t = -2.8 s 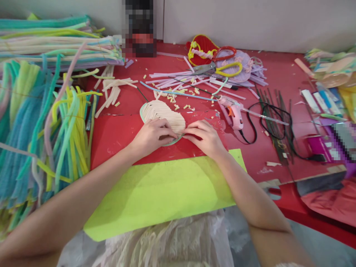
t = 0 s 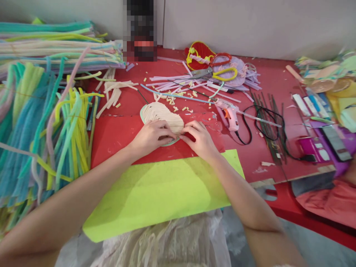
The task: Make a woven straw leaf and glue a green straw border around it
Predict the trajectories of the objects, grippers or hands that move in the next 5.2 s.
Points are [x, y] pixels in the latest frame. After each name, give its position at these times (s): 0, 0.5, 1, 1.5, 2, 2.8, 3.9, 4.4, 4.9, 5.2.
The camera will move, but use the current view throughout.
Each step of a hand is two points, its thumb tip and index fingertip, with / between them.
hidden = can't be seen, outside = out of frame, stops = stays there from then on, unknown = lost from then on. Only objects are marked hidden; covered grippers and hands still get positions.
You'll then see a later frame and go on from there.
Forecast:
left hand: [173, 138]/[176, 137] [173, 138]/[176, 138] [173, 138]/[175, 138] [134, 104]/[138, 102] [134, 109]/[136, 107] [151, 121]/[155, 119] [138, 108]/[141, 105] [147, 118]/[153, 108] [168, 145]/[171, 139] [161, 145]/[166, 141]

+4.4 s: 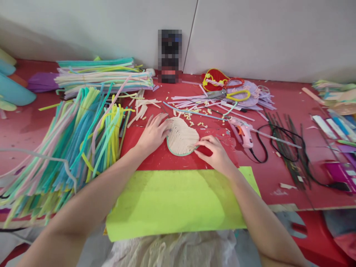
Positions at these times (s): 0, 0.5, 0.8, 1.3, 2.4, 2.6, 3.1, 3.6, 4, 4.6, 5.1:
left hand: [167, 130]/[173, 122] [185, 155]/[188, 151] [179, 155]/[184, 151] [177, 152]/[178, 154] [182, 151]/[184, 151] [182, 151]/[184, 151] [184, 153]/[186, 152] stops

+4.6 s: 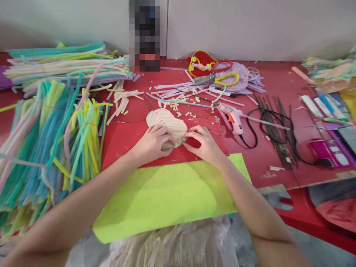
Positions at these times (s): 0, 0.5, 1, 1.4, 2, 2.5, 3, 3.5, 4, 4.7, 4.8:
left hand: [172, 147]/[174, 144] [170, 148]/[173, 144] [161, 148]/[174, 146] [163, 148]/[172, 145] [171, 149]/[173, 145] [170, 152]/[174, 145] [160, 148]/[169, 144] [160, 140]/[168, 145] [161, 149]/[165, 145] [180, 148]/[179, 143] [181, 148]/[181, 144]

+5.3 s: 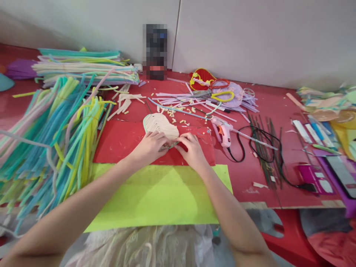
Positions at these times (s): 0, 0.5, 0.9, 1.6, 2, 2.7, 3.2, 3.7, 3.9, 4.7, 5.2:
cream woven straw leaf with green border: [161, 130] [161, 132] [162, 129] [161, 131] [161, 132] [162, 132] [163, 131] [163, 131] [163, 130] [164, 129] [166, 125]
left hand: [169, 148]/[171, 146] [148, 123]/[146, 119] [156, 123]/[153, 111] [152, 129]/[145, 116] [148, 130]/[145, 117] [146, 148]/[158, 147] [147, 150]/[158, 153] [144, 151]/[155, 150] [145, 148]/[157, 147] [152, 142]/[145, 122] [164, 137]/[162, 133]

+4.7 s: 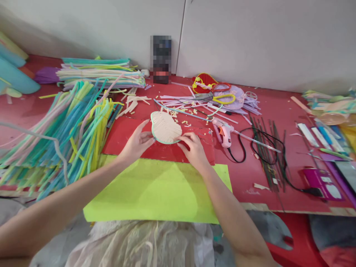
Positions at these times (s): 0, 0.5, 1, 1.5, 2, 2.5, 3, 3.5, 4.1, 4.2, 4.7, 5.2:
cream woven straw leaf with green border: [166, 128] [168, 124] [171, 123] [159, 122] [158, 131] [157, 131] [155, 127] [155, 126] [154, 128] [155, 127] stops
left hand: [155, 139]/[149, 121] [165, 135]/[164, 131] [166, 134]/[163, 134] [152, 129]/[152, 123] [150, 134]/[153, 130] [148, 134]/[152, 130] [145, 129]/[149, 126] [143, 129]/[148, 125] [144, 130]/[149, 126] [144, 130]/[150, 126] [148, 130]/[149, 128] [147, 131]/[143, 132]
right hand: [181, 143]/[175, 139] [180, 144]/[176, 138] [181, 143]/[176, 139] [173, 150]/[173, 144] [167, 152]/[166, 151] [164, 153]/[161, 151] [175, 142]/[176, 137] [170, 133]/[171, 136] [184, 115]/[185, 108] [182, 119]/[180, 115] [169, 133]/[172, 134] [170, 129]/[172, 130]

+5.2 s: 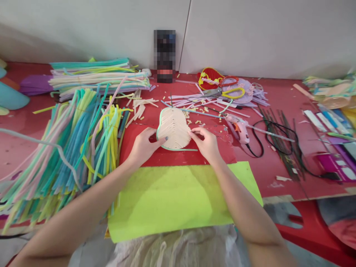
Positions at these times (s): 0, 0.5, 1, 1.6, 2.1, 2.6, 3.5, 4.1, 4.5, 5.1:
left hand: [166, 138]/[160, 139] [170, 148]/[171, 144] [173, 150]/[174, 148] [173, 151]/[174, 148] [163, 129]/[159, 125] [171, 133]/[167, 117] [172, 134]/[172, 116] [166, 126]/[167, 116] [170, 136]/[172, 137] [173, 150]/[174, 149]
right hand: [190, 133]/[190, 133] [190, 134]/[191, 133] [188, 148]/[187, 149] [186, 147]/[185, 144] [187, 146]/[186, 144] [189, 148]/[186, 145] [196, 149]/[188, 148] [192, 148]/[186, 146] [173, 161]/[179, 156] [181, 159]/[181, 158]

